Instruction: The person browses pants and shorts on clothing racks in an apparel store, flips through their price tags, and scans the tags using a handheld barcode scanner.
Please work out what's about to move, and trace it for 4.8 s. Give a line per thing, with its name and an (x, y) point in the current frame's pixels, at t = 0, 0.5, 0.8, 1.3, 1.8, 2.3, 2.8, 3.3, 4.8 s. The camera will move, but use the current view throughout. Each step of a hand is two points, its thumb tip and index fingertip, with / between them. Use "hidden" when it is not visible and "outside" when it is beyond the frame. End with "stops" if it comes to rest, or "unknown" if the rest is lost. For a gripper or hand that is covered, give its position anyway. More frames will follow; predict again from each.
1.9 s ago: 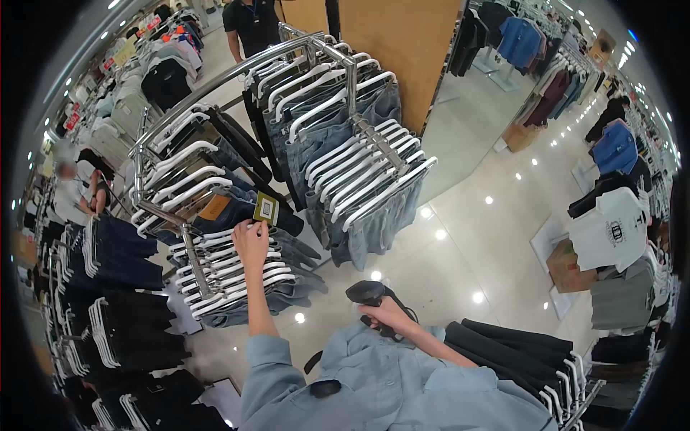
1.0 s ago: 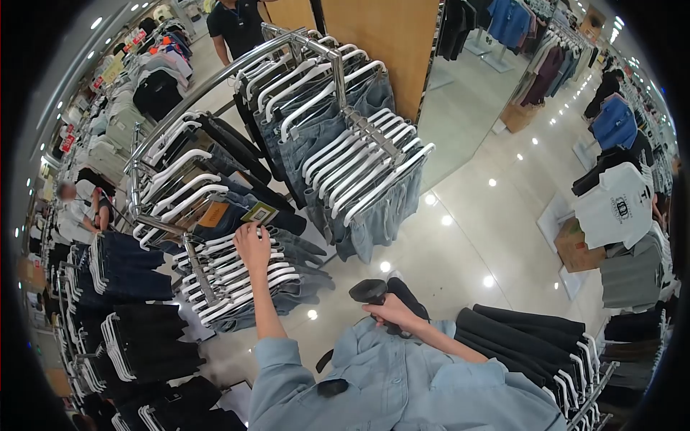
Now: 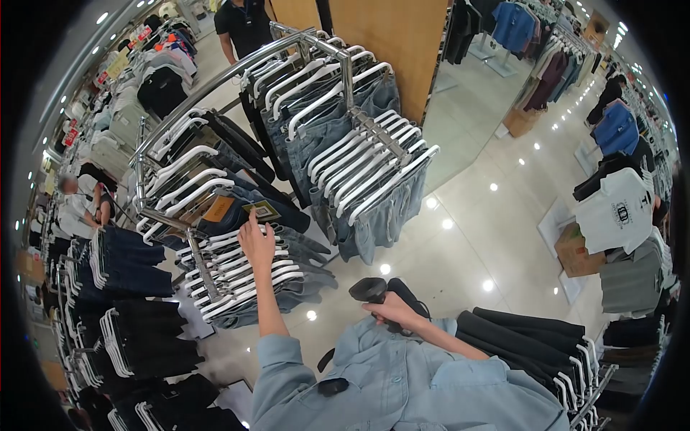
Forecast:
olive green QR code tag: (262, 211) (278, 201) (274, 211) (273, 210) (273, 209) (269, 196) (277, 210) (267, 189) (277, 218)
left hand: (267, 224)/(254, 209) (266, 226)/(256, 213) (267, 226)/(251, 210) (267, 226)/(255, 207) (264, 221)/(256, 209) (273, 225)/(267, 219) (274, 225)/(260, 212) (272, 228)/(260, 209) (272, 232)/(261, 222)

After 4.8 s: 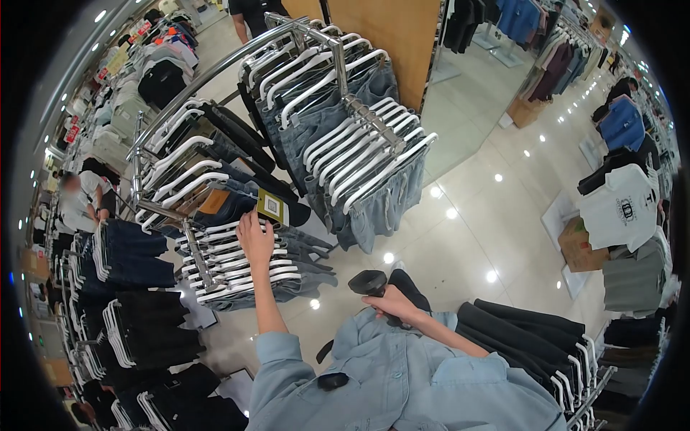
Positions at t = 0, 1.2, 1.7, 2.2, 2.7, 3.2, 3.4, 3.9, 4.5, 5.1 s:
black handheld barcode scanner: (369, 284) (366, 285) (365, 284) (365, 285) (370, 283) (361, 284) (360, 284) (359, 284) (347, 283) (339, 276)
olive green QR code tag: (272, 207) (268, 199) (269, 195) (267, 200) (259, 201) (260, 198) (260, 197) (258, 203) (259, 209) (258, 199)
left hand: (266, 221)/(256, 212) (268, 225)/(250, 203) (268, 224)/(244, 204) (251, 210)/(233, 201) (249, 208)/(238, 207) (251, 210)/(247, 213) (247, 210)/(244, 210) (235, 208)/(235, 205) (233, 220)/(222, 212) (254, 263)/(237, 261)
right hand: (364, 300)/(373, 304) (360, 298)/(369, 305) (361, 299)/(367, 302) (360, 300)/(369, 305) (363, 296)/(371, 302) (355, 299)/(363, 302) (355, 299)/(363, 303) (354, 300)/(362, 302) (346, 297)/(353, 296) (342, 290)/(346, 288)

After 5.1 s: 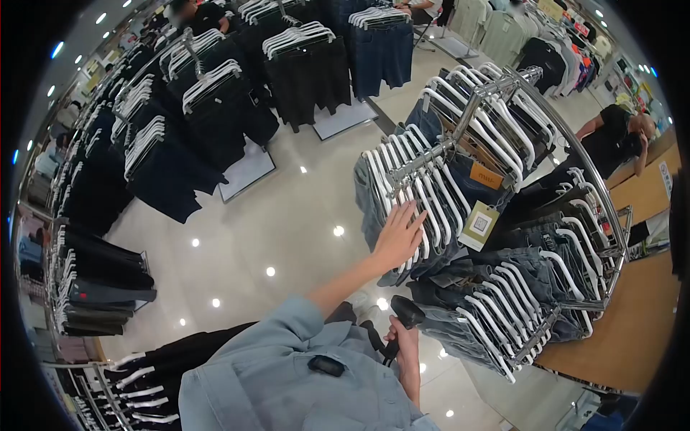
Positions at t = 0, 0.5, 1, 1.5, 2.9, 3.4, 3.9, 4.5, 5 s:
black handheld barcode scanner: (405, 314) (409, 318) (408, 323) (400, 310) (253, 378) (290, 384) (278, 417) outside outside
left hand: (421, 232)/(423, 211) (407, 280)/(412, 255) (335, 306)/(330, 279) (312, 322)/(299, 295) (264, 409)/(246, 417) outside outside outside outside
right hand: (391, 317)/(393, 319) (396, 326)/(400, 328) (395, 330)/(401, 331) (390, 315)/(395, 316) (261, 388)/(264, 382) (298, 395)/(302, 389) (286, 426)/(288, 420) outside outside

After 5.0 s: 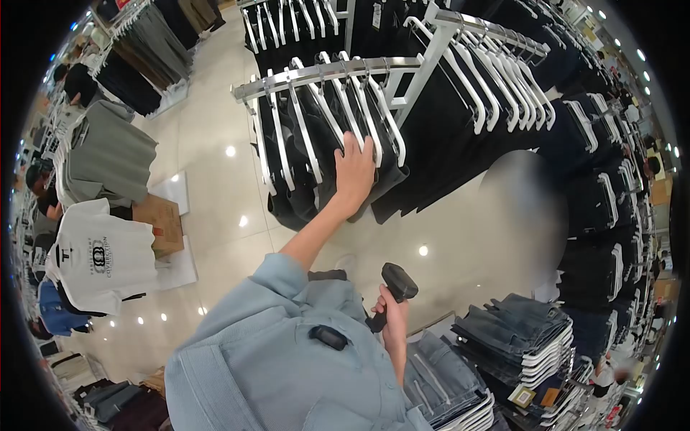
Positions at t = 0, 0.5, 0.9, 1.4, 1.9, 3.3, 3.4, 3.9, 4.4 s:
black handheld barcode scanner: (398, 284) (354, 321) (347, 328) (311, 271) (282, 243) (265, 240) (263, 240) (266, 242) (270, 245)
dark gray shorts on white clip hanger: (273, 189) (273, 189) (273, 189) (273, 189) (276, 146) (280, 160) (281, 160) (281, 156) (281, 165)
left hand: (368, 162)/(368, 141) (319, 188)/(325, 154) (277, 151)/(283, 153) (282, 181)/(269, 161) (270, 184)/(270, 164) (259, 156)/(260, 150) (259, 158)/(260, 153) (255, 158)/(261, 152) (252, 161)/(260, 153)
right hand: (382, 285)/(384, 292) (337, 322)/(338, 325) (330, 328)/(331, 330) (294, 273)/(296, 276) (267, 243)/(269, 250) (251, 244)/(253, 250) (249, 241)/(251, 249) (250, 245)/(254, 249) (253, 246)/(258, 252)

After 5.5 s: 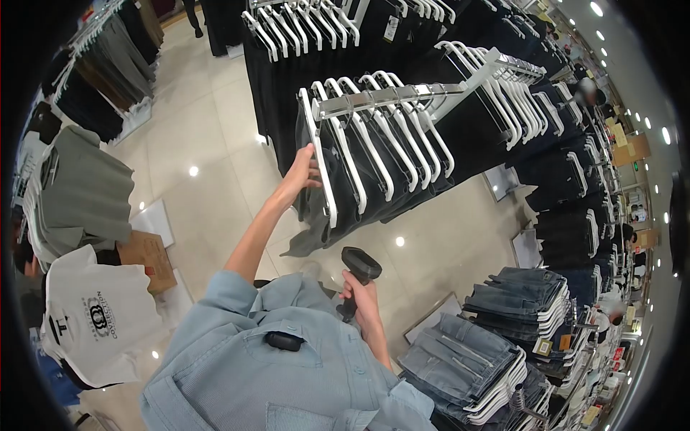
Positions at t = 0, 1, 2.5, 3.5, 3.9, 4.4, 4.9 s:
dark gray shorts on white clip hanger: (309, 189) (269, 223) (426, 296) (487, 324) (475, 314) (472, 305) (509, 313)
left hand: (308, 144)/(319, 154) (206, 174)/(225, 198) (372, 220)/(388, 262) (461, 285)/(497, 307) (474, 271)/(481, 278) (479, 270)/(478, 272) (513, 296)/(512, 286)
right hand: (344, 272)/(348, 277) (346, 269)/(349, 277) (385, 326)/(377, 310) (453, 336)/(442, 326) (460, 334)/(449, 321) (460, 331)/(446, 320) (456, 329)/(444, 315)

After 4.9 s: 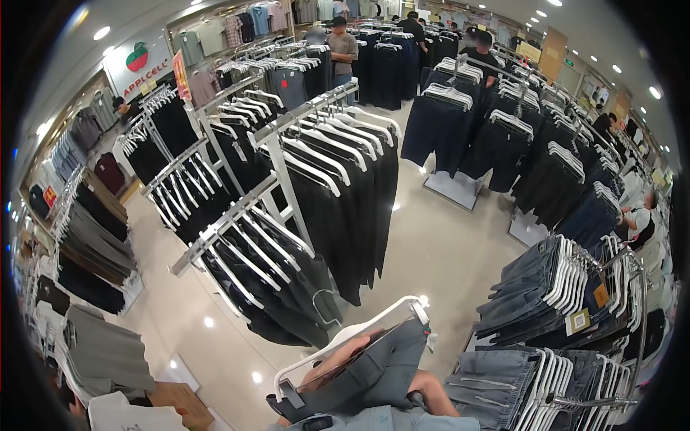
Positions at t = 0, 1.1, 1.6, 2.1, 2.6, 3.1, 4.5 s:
black handheld barcode scanner: hidden (409, 341) (449, 312) (419, 343) (421, 322) (415, 320) (428, 335)
dark gray shorts on white clip hanger: (367, 374) (346, 351) (357, 368) (351, 374) (347, 387) (341, 386) (356, 397)
left hand: (354, 355)/(366, 341) (346, 359)/(363, 362) (354, 367)/(371, 365) (345, 359)/(363, 349) (325, 371)/(343, 351) (315, 374)/(335, 350) (340, 385)/(350, 359)
right hand: (389, 391)/(381, 379) (400, 351)/(393, 343) (437, 317)/(429, 314) (402, 363)/(404, 344) (397, 342)/(402, 335) (386, 344)/(393, 331) (404, 360)/(406, 340)

